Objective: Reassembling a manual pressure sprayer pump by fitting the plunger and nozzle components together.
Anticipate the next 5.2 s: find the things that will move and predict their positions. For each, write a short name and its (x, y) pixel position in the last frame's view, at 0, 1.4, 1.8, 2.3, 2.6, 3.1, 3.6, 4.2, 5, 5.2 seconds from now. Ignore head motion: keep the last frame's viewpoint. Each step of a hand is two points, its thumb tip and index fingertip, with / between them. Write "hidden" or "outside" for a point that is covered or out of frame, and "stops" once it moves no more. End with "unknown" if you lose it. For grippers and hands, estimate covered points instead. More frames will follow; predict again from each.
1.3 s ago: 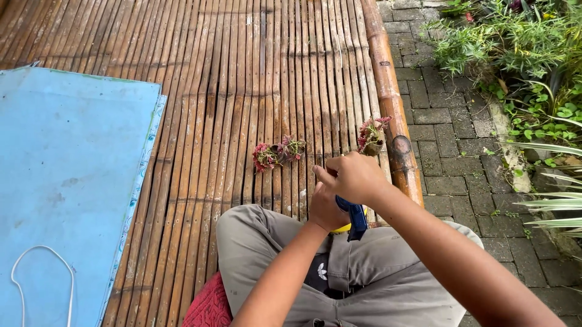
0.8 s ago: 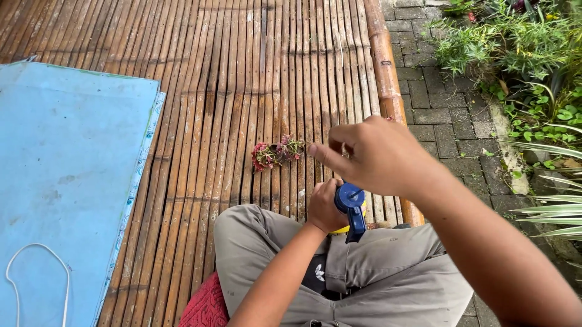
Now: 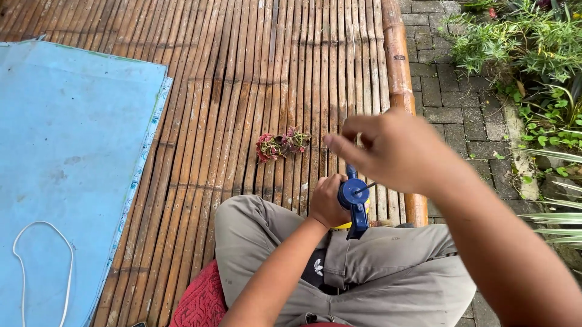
yellow sprayer bottle: (346, 223) (347, 225) (347, 220) (367, 210) (368, 208) (347, 224) (345, 220) (345, 225) (350, 212) (347, 197)
blue sprayer pump head with plunger and tube: (354, 193) (355, 209) (356, 200) (358, 203) (357, 204) (356, 203) (355, 192) (354, 206) (357, 194) (360, 195)
left hand: (360, 202)/(348, 185) (359, 196)/(349, 181) (356, 186)/(347, 172) (342, 163)/(333, 151) (350, 169)/(342, 158) (365, 199)/(356, 178) (360, 197)/(351, 183) (358, 197)/(353, 184) (348, 175)/(343, 162) (343, 173)/(338, 160)
right hand: (332, 143)/(346, 154) (318, 168)/(332, 179) (319, 165)/(338, 176) (317, 160)/(334, 160) (317, 165)/(338, 171) (323, 171)/(338, 179) (317, 145)/(335, 158) (314, 169)/(333, 178) (320, 152)/(342, 166) (323, 152)/(341, 161)

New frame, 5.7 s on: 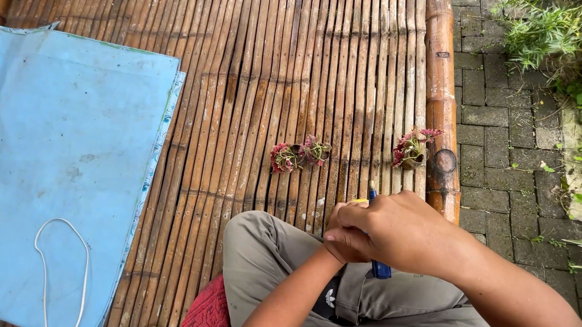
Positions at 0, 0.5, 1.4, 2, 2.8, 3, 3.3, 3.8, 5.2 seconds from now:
yellow sprayer bottle: (360, 202) (361, 223) (362, 271) (354, 274) (354, 271) (359, 290) (358, 266) (346, 268) (368, 270)
blue sprayer pump head with plunger and tube: (380, 267) (378, 269) (367, 260) (364, 254) (368, 242) (375, 265) (379, 283) (368, 250) (367, 263)
left hand: (335, 229)/(332, 213) (356, 218)/(354, 198) (376, 246)/(372, 222) (377, 249)/(368, 218) (372, 256)/(359, 226) (374, 286)/(370, 245) (371, 298)/(374, 249) (360, 265)/(368, 229) (368, 270)/(373, 224)
right hand: (332, 240)/(345, 227) (328, 227)/(355, 230) (327, 219)/(348, 232) (349, 230)/(360, 225) (378, 275)/(363, 270) (386, 294)/(364, 298) (377, 312)/(412, 280) (357, 286)/(381, 250) (329, 246)/(351, 234)

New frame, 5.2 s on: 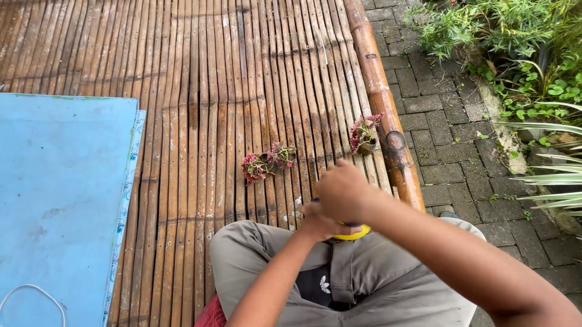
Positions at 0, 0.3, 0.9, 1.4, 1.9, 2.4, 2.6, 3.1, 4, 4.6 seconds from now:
yellow sprayer bottle: (351, 233) (351, 227) (350, 215) (349, 224) (346, 226) (349, 229) (351, 231) (344, 228) (349, 223) (349, 223)
blue sprayer pump head with plunger and tube: (346, 218) (370, 204) (360, 206) (359, 205) (359, 208) (359, 208) (360, 209) (364, 203) (501, 261) (418, 263)
left hand: (351, 231)/(346, 192) (349, 232)/(337, 194) (356, 227)/(347, 188) (358, 235)/(339, 192) (359, 238)/(339, 194) (336, 247)/(310, 200) (338, 241)/(328, 218) (377, 261)/(349, 248) (400, 316)/(381, 253) (351, 268)/(344, 249)
right hand: (311, 212)/(327, 199) (317, 234)/(323, 210) (347, 287)/(342, 251) (412, 251)/(414, 231) (365, 252)/(375, 243) (406, 257)/(405, 253) (381, 255)/(378, 248) (364, 223)/(361, 242) (535, 295)/(507, 311) (444, 279)/(420, 281)

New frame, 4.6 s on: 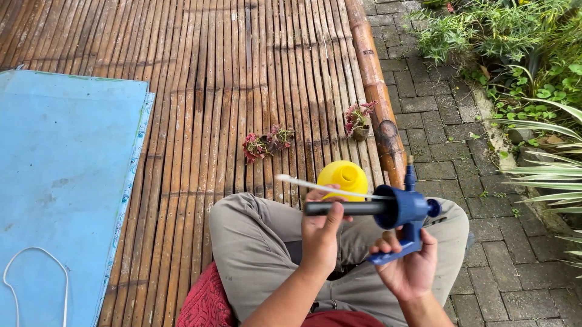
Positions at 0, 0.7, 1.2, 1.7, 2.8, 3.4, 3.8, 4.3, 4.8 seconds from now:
blue sprayer pump head with plunger and tube: (398, 208) (308, 221) (305, 215) (321, 235) (338, 257) (327, 270) (325, 263) (327, 247) (327, 248)
left hand: (338, 205)/(333, 193) (285, 200)/(284, 197) (301, 202)/(290, 187) (307, 215)/(300, 203) (302, 227)/(303, 236) (267, 228)/(260, 245) (279, 205)/(271, 229) (274, 186)/(273, 207) (279, 197)/(268, 216)
right hand: (423, 229)/(400, 230) (338, 232)/(333, 232) (316, 245)/(319, 234) (327, 256)/(328, 219) (357, 258)/(334, 270) (343, 290)/(312, 266) (332, 286)/(315, 273) (321, 268)/(324, 232) (325, 271)/(320, 238)

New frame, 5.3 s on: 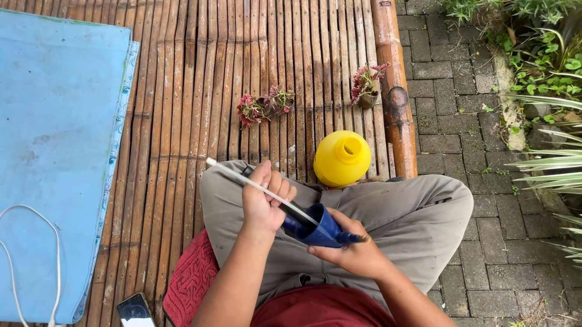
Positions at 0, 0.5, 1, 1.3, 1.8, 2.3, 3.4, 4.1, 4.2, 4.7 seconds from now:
left hand: (270, 162)/(263, 189) (269, 166)/(266, 190) (249, 178)/(245, 199) (249, 159)/(251, 183) (257, 164)/(259, 185) (257, 160)/(258, 184) (262, 177)/(261, 197) (267, 161)/(262, 185) (268, 165)/(267, 186) (268, 171)/(262, 193)
right hand: (311, 251)/(316, 211) (313, 240)/(328, 201) (332, 247)/(334, 209) (322, 246)/(337, 211) (327, 246)/(337, 210) (321, 244)/(334, 206) (332, 246)/(324, 215) (313, 242)/(324, 206) (334, 235)/(326, 214) (325, 238)/(322, 210)

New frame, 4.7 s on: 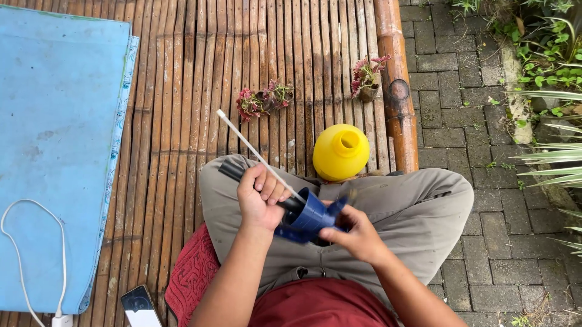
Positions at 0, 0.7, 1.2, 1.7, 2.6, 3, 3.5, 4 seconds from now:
blue sprayer pump head with plunger and tube: (311, 216) (313, 211) (308, 213) (304, 210) (312, 211) (314, 210) (314, 209) (349, 198)
left hand: (264, 167)/(258, 188) (265, 159)/(263, 178) (264, 164)/(259, 184) (261, 162)/(257, 182) (270, 160)/(268, 180) (269, 166)/(267, 188) (272, 161)/(267, 184) (278, 187)/(299, 199)
right hand: (322, 233)/(319, 206) (327, 217)/(325, 199) (318, 227)/(323, 200) (311, 230)/(321, 208) (321, 233)/(336, 209) (323, 233)/(335, 209) (323, 231)/(338, 205) (371, 202)/(387, 170)

